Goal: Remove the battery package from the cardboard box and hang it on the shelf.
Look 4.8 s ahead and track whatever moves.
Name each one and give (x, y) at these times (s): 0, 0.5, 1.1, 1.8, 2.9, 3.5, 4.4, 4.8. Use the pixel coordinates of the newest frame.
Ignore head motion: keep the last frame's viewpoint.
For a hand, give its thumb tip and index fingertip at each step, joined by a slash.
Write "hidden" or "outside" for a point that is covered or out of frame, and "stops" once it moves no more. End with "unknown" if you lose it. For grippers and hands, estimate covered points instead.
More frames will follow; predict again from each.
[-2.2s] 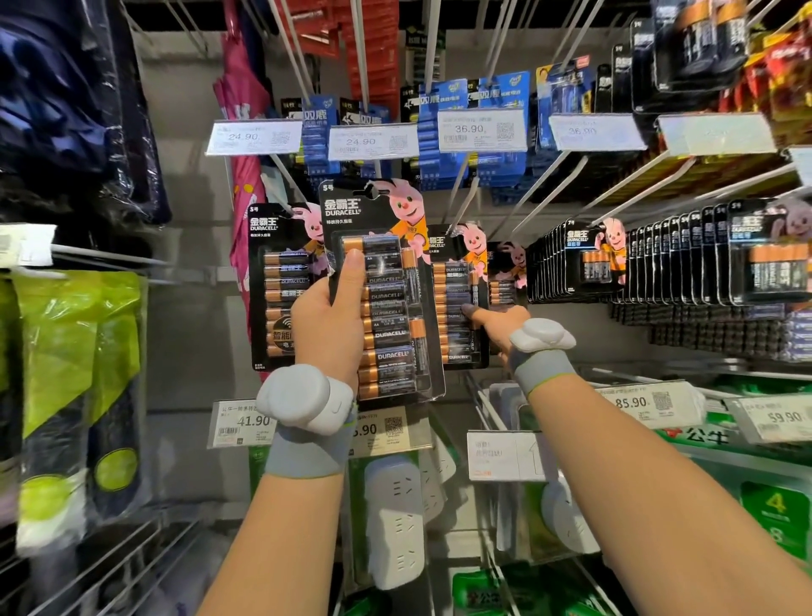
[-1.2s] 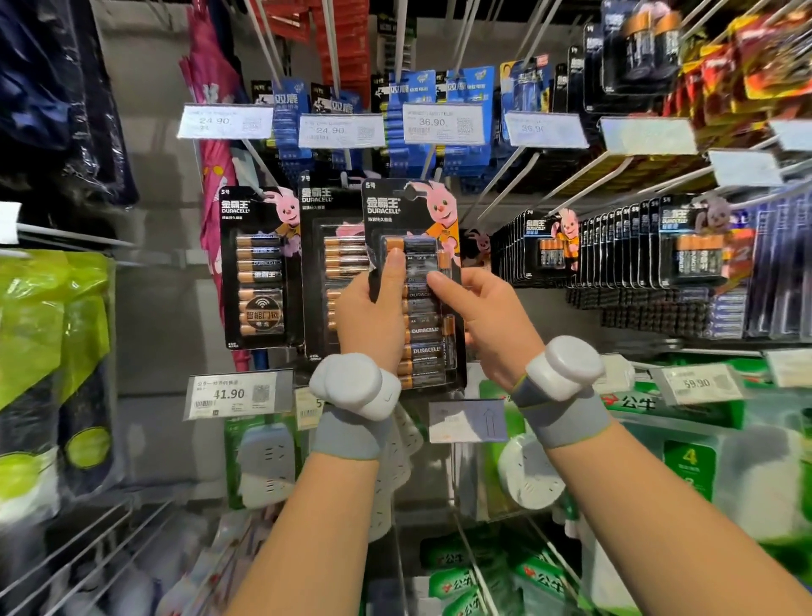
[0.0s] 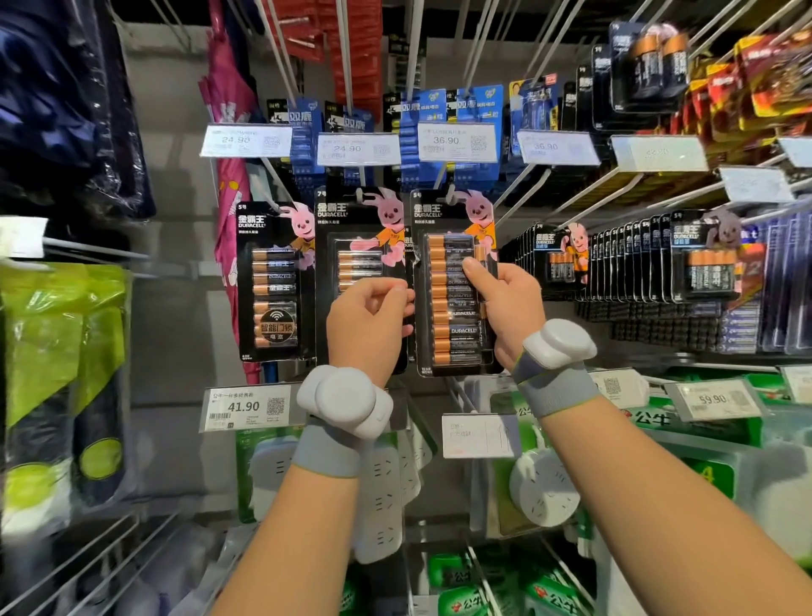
black Duracell battery pack: (454, 285) (445, 286) (437, 294) (440, 298) (438, 308) hidden hidden hidden
left hand: (397, 287)/(408, 282) (394, 286)/(403, 282) (392, 282)/(401, 280) (394, 286)/(404, 284) (583, 381)/(596, 390) outside outside outside
right hand: (458, 254)/(461, 279) (448, 260)/(465, 280) (436, 271)/(451, 281) (445, 287)/(471, 290) (628, 377)/(638, 390) outside outside outside

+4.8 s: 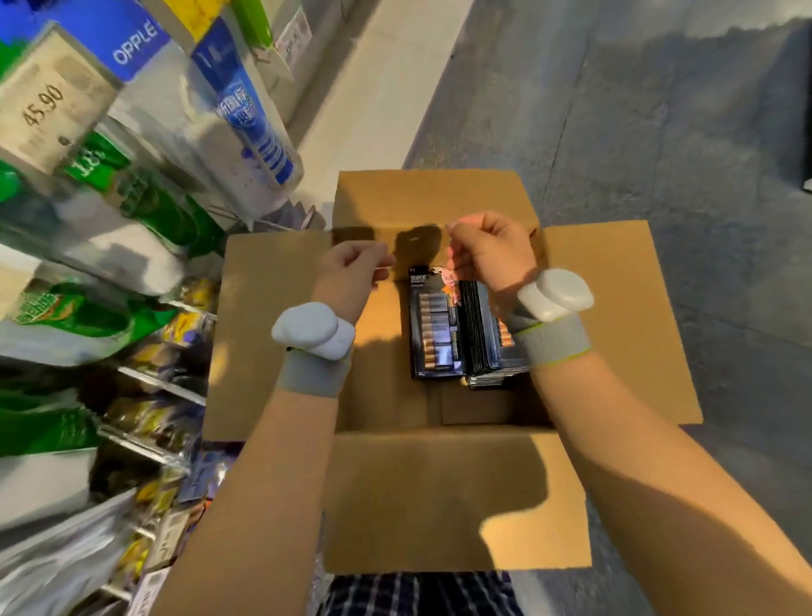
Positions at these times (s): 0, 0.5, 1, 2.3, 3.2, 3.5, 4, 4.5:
black Duracell battery pack: (436, 324) (436, 324) (434, 321) (374, 333) (375, 337) (377, 338) (367, 324) hidden
black Duracell battery pack: hidden hidden hidden (432, 320) (430, 319) (430, 319) (390, 332) (375, 336)
left hand: (380, 248)/(389, 252) (385, 304)/(390, 302) (388, 317)/(393, 317) (389, 324)/(385, 312) (386, 325)/(382, 320) (383, 324)/(383, 326) (395, 306)/(397, 313) (390, 324)/(382, 317)
right hand: (448, 234)/(454, 237) (437, 339)/(449, 340) (417, 344)/(457, 335) (427, 344)/(456, 331) (413, 334)/(449, 331) (414, 336)/(449, 323) (382, 353)/(410, 330) (424, 328)/(432, 330)

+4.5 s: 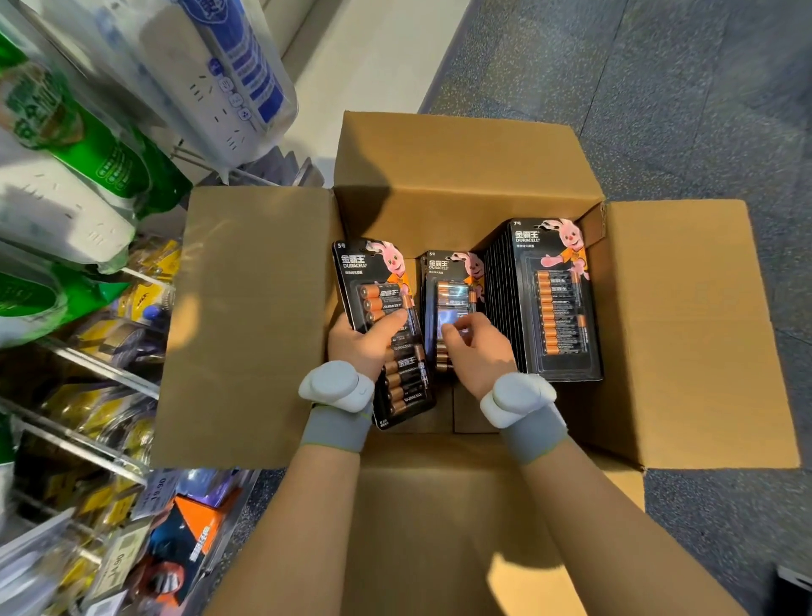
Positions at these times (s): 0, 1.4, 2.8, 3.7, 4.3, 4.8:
black Duracell battery pack: hidden hidden (364, 342) (110, 587) outside hidden
black Duracell battery pack: (384, 330) (384, 347) (375, 356) hidden hidden hidden
black Duracell battery pack: (452, 311) (450, 309) (437, 384) outside hidden hidden
left hand: (405, 316)/(394, 306) (406, 330)/(391, 319) (404, 309)/(404, 328) (110, 468)/(193, 438) outside unknown
right hand: (446, 322)/(453, 324) (434, 330)/(476, 316) (410, 326)/(415, 320) (188, 507)/(211, 455) unknown

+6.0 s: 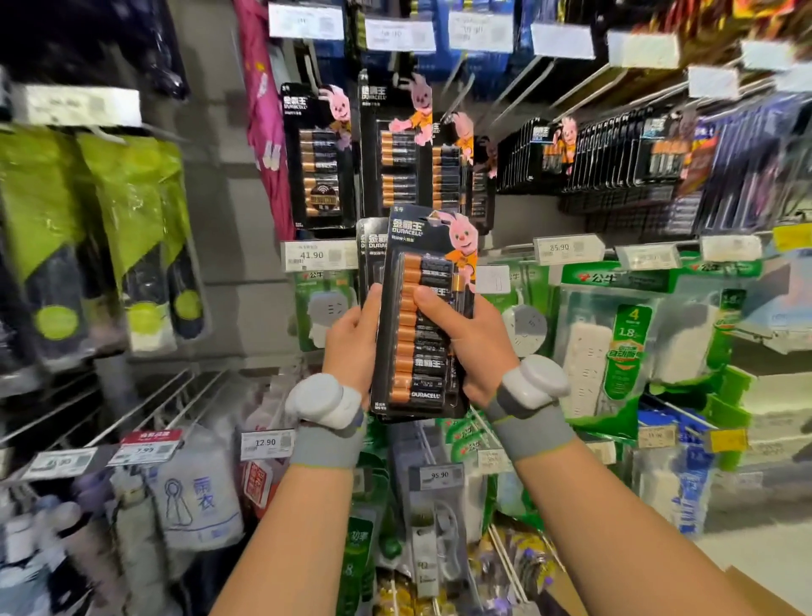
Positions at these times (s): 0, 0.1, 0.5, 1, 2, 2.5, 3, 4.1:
black Duracell battery pack: (373, 292) (368, 277) (376, 235) (399, 190) hidden hidden hidden hidden
black Duracell battery pack: hidden hidden (389, 241) (420, 207) (380, 179) (395, 170) (391, 171) (409, 178)
black Duracell battery pack: (425, 314) (424, 299) (445, 257) (477, 208) (471, 151) (460, 166) (445, 176) (465, 179)
left hand: (380, 280)/(402, 306) (379, 265)/(406, 290) (393, 227)/(421, 258) (417, 182)/(434, 216) (347, 145)/(371, 184) (358, 137)/(382, 170) (356, 139)/(372, 174) (381, 144)/(392, 181)
right hand: (415, 294)/(415, 287) (416, 279)/(416, 272) (436, 238)/(440, 230) (471, 188)/(473, 182) (457, 123)/(457, 126) (443, 145)/(450, 147) (445, 150)/(473, 157) (461, 131)/(455, 163)

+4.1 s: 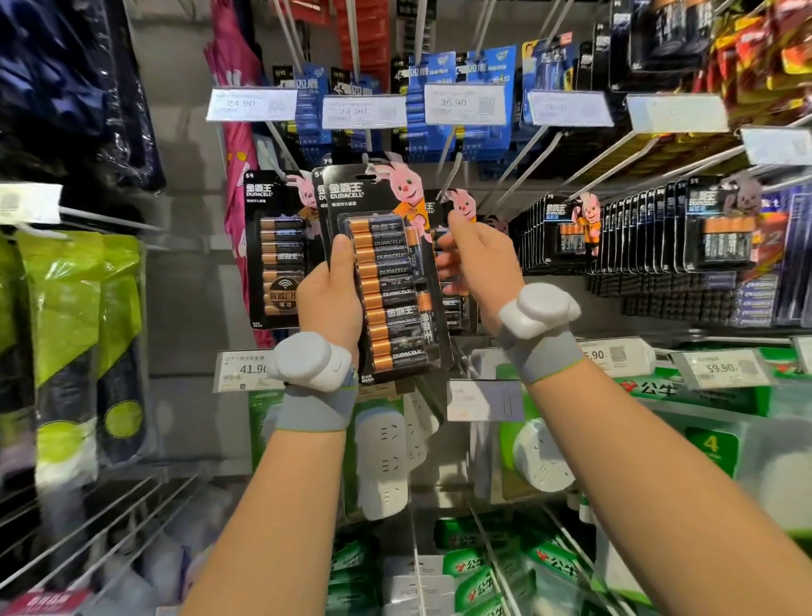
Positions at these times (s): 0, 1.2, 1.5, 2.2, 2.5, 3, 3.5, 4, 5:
black Duracell battery pack: hidden (371, 278) (358, 272) (363, 266) (366, 263) (361, 266) (366, 267) (372, 268) (465, 258)
black Duracell battery pack: (381, 273) (447, 254) (464, 244) (454, 260) (448, 263) (446, 261) (445, 265) (445, 268) hidden
left hand: (339, 235)/(361, 276) (358, 237)/(373, 285) (340, 235)/(354, 280) (343, 228)/(357, 273) (346, 231)/(359, 269) (343, 233)/(361, 261) (348, 235)/(361, 269) (355, 232)/(367, 275) (422, 237)/(416, 241)
right hand: (445, 216)/(440, 254) (430, 222)/(469, 217) (449, 214)/(483, 214) (448, 233)/(475, 233) (446, 246)/(473, 241) (445, 245)/(477, 222) (449, 256)/(481, 242) (444, 222)/(451, 232) (464, 237)/(466, 245)

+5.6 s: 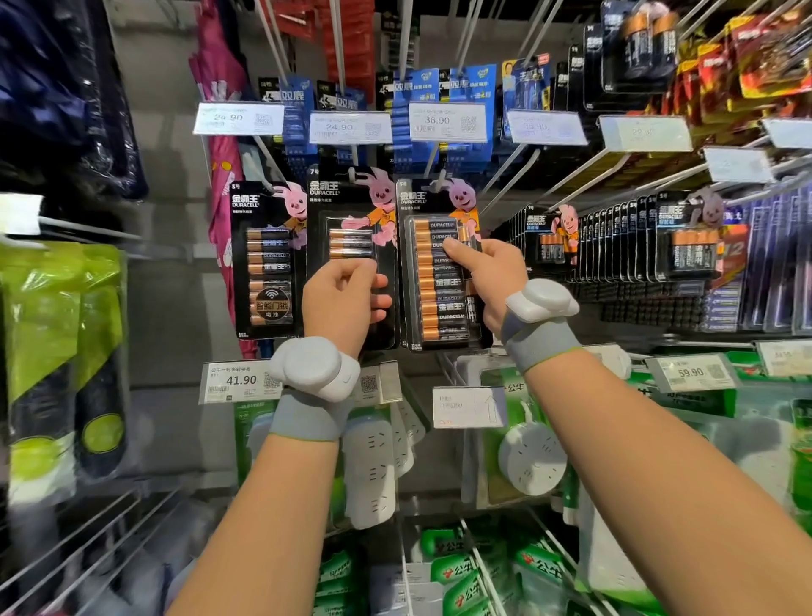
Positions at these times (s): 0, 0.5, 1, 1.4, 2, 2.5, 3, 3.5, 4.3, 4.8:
left hand: (368, 263)/(375, 262) (373, 268)/(380, 271) (373, 268)/(381, 273) (374, 270)/(382, 274) (372, 273)/(380, 277) (394, 289)/(403, 290) (422, 292)/(432, 293) (610, 362)/(616, 370) outside outside
right hand: (437, 238)/(452, 269) (433, 245)/(453, 253) (431, 256)/(461, 242) (430, 266)/(457, 254) (443, 272)/(466, 263) (449, 296)/(473, 281) (449, 295)/(472, 268) (642, 356)/(647, 375) outside outside

